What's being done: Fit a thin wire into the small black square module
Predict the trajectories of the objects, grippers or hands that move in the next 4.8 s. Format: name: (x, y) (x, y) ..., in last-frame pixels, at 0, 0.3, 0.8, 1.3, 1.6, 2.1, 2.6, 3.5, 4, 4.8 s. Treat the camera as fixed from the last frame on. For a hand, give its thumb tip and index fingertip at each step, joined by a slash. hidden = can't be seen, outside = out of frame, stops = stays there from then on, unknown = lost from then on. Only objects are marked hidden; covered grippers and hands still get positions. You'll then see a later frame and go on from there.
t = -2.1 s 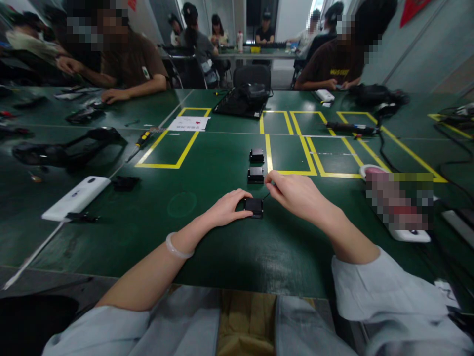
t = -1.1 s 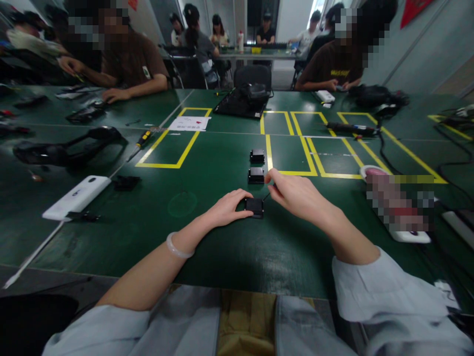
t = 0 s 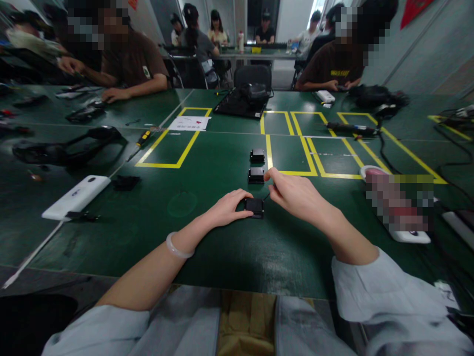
right hand: (272, 186)/(266, 180) (267, 186)/(273, 188) (270, 185)/(269, 184) (271, 186)/(264, 181) (269, 188)/(265, 183) (270, 187)/(265, 183) (266, 186)/(273, 189) (268, 187)/(267, 185) (266, 188)/(270, 188) (270, 186)/(265, 179)

